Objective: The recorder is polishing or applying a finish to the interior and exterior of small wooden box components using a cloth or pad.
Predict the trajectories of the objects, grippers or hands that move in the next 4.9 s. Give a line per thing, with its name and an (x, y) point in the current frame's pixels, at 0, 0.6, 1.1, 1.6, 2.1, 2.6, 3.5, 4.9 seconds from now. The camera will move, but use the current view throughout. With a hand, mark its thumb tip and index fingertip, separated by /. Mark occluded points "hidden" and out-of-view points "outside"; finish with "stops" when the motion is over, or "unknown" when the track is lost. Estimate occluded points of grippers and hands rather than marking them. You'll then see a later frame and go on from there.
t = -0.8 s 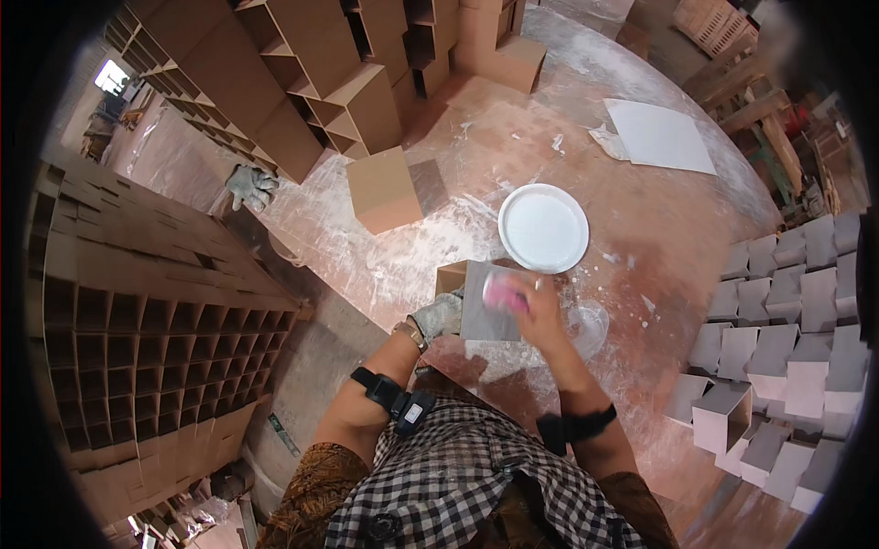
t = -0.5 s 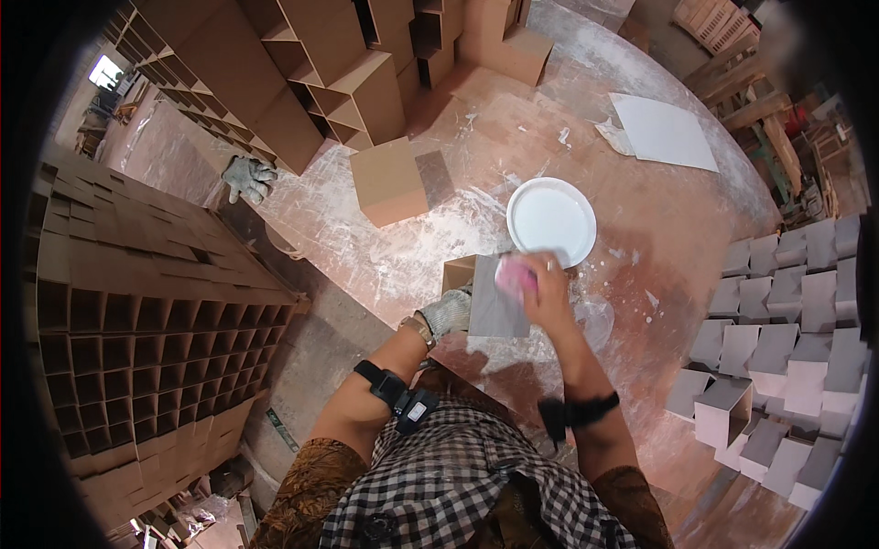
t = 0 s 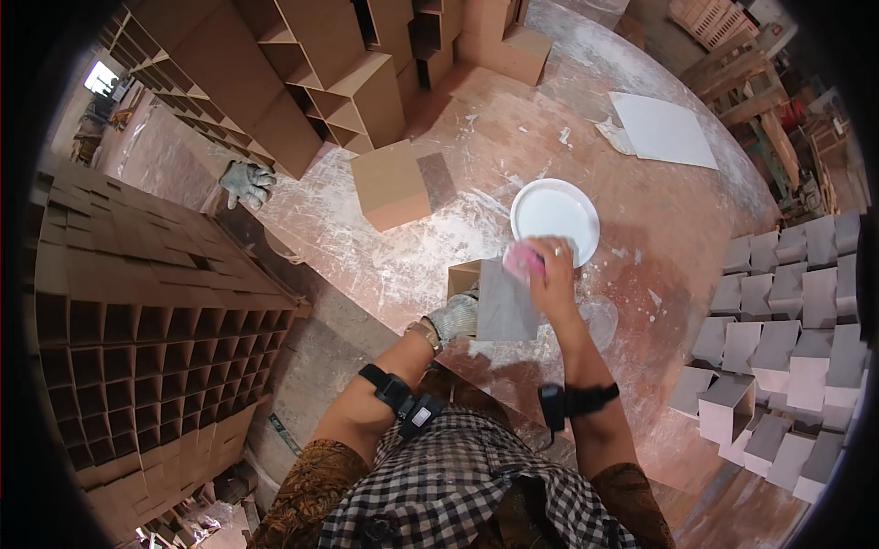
pink cloth pad: (522, 262) (498, 284) (488, 325) (493, 312) (524, 277) (513, 269) (585, 365) (524, 339)
left hand: (496, 330)/(502, 302) (501, 322)/(507, 304) (501, 325)/(507, 295) (501, 319)/(509, 301) (504, 322)/(508, 295) (492, 335)/(506, 308) (469, 326)/(485, 303) (492, 319)/(498, 302)
right hand: (531, 276)/(524, 253) (505, 301)/(495, 276) (501, 325)/(485, 302) (502, 315)/(493, 294) (532, 285)/(525, 264) (518, 277)/(516, 252) (612, 350)/(599, 335) (532, 328)/(536, 318)

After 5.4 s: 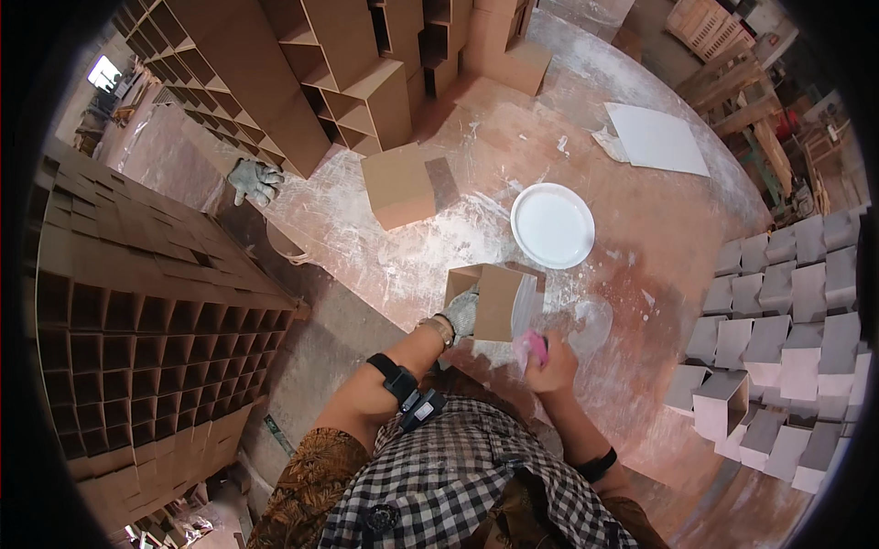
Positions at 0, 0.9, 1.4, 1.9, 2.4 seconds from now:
pink cloth pad: (530, 349) (523, 300) (524, 295) (521, 266) (512, 272)
right hand: (535, 337)/(542, 323) (531, 299)/(535, 288) (530, 291)/(535, 278) (527, 261)/(530, 253) (520, 277)/(516, 257)

